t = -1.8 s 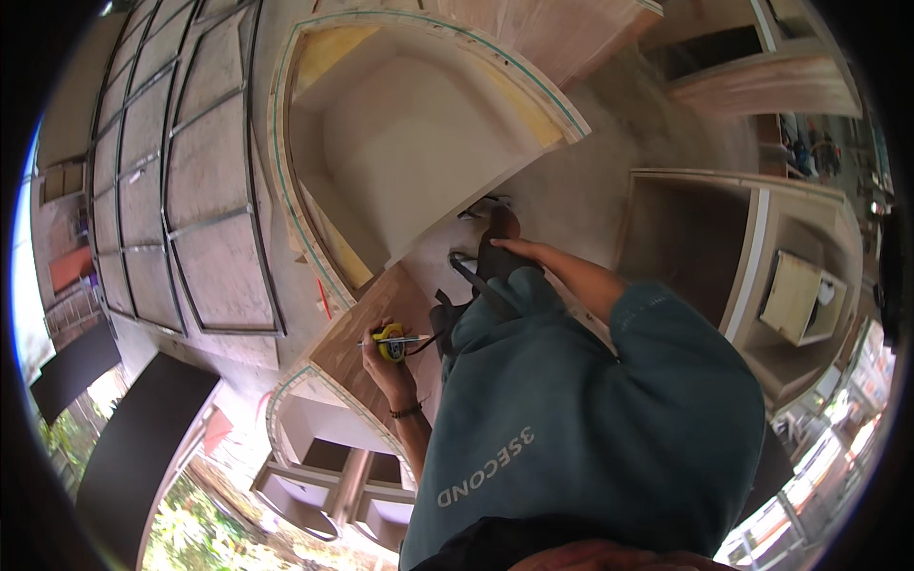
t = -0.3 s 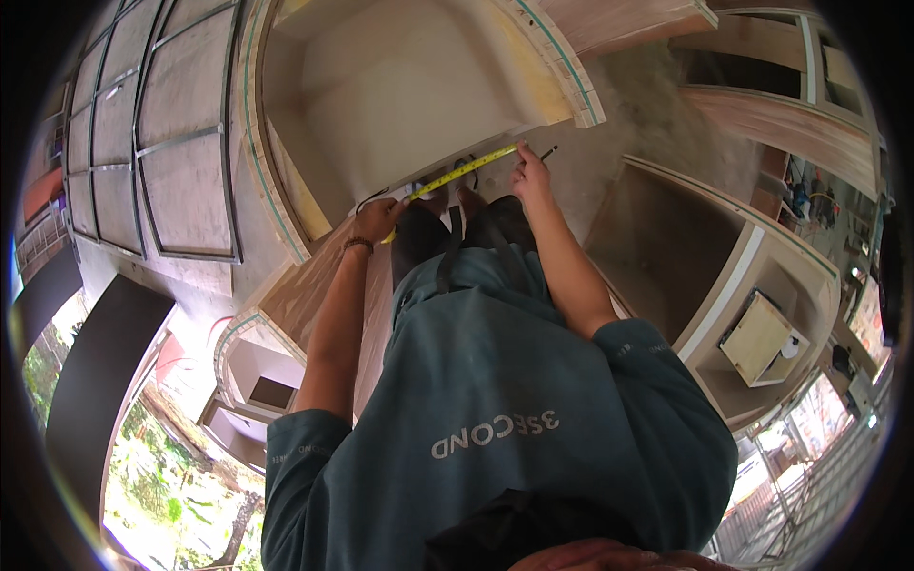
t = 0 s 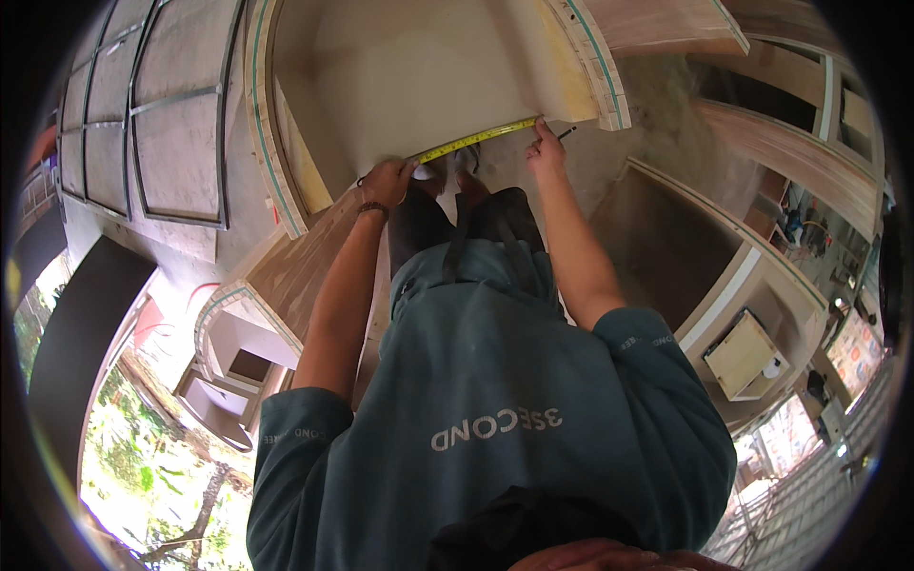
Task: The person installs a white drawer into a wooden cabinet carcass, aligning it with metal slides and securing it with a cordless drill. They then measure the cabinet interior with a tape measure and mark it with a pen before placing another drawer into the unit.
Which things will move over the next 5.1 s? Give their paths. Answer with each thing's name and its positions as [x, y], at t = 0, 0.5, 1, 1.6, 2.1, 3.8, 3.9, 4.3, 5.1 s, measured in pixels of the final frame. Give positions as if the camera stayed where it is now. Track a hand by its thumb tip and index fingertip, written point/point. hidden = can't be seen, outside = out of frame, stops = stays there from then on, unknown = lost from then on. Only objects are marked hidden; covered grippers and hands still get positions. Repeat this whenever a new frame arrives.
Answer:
yellow tape measure: [401, 171] [407, 165] [406, 163] [407, 163] [407, 163] [301, 181] [298, 182] [294, 178] [274, 186]
black pen: [564, 134] [541, 155] [499, 99] [494, 101] [494, 102] hidden hidden hidden hidden
left hand: [414, 164]/[403, 173] [417, 158]/[408, 168] [417, 158]/[407, 167] [417, 159]/[407, 167] [417, 159]/[408, 167] [275, 145]/[256, 150] [274, 144]/[257, 151] [268, 137]/[257, 145] [307, 253]/[270, 262]
right hand: [540, 118]/[535, 123] [532, 143]/[520, 157] [480, 116]/[483, 115] [475, 121]/[484, 117] [473, 120]/[481, 115] unknown

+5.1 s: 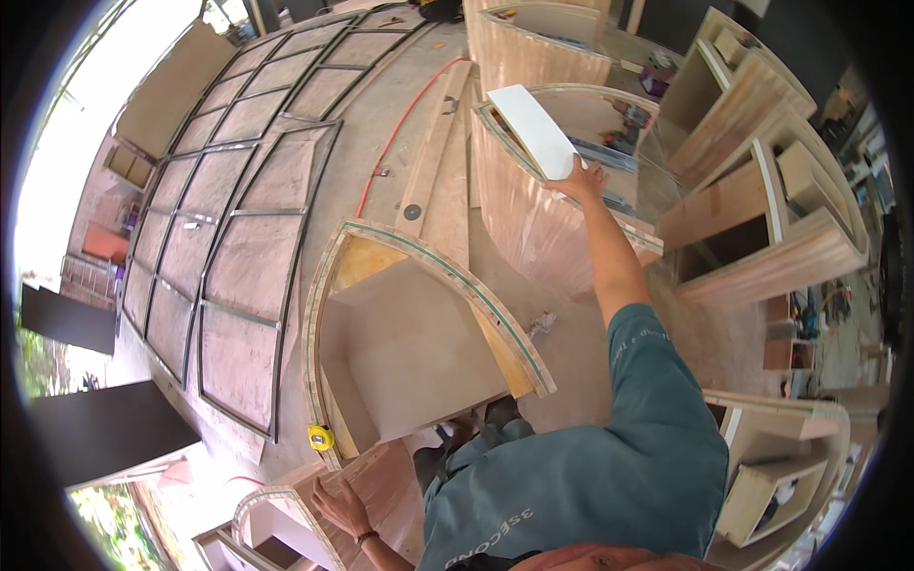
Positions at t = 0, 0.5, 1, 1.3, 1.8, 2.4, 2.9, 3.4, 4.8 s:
white rectangular panel: [533, 131] [543, 125] [405, 355] [416, 401] [416, 376] [418, 364] stops
left hand: [340, 481]/[314, 479] [362, 457]/[335, 447] [420, 365]/[418, 348] [427, 395]/[410, 382] [429, 405]/[399, 372] [429, 428]/[418, 385] [430, 430]/[420, 385] [430, 429]/[416, 383] [425, 393]/[398, 361]
right hand: [548, 189]/[578, 154] [557, 168]/[580, 160] [470, 445]/[501, 387] [451, 457]/[483, 427] [454, 426]/[462, 422] [456, 409]/[462, 403] [457, 410]/[463, 404] [455, 410]/[463, 403] [614, 442]/[612, 443]

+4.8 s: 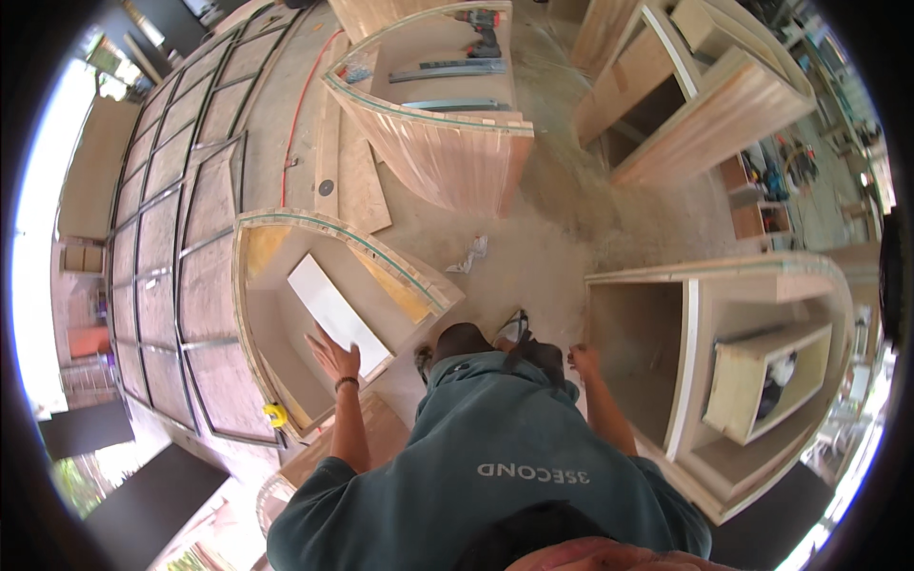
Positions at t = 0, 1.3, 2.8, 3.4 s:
left hand: [352, 346]/[314, 323] [511, 127]/[498, 120] [545, 196]/[538, 206] [577, 321]/[577, 322]
right hand: [570, 346]/[570, 349] [594, 145]/[595, 149] [516, 163]/[514, 164] [489, 311]/[485, 308]

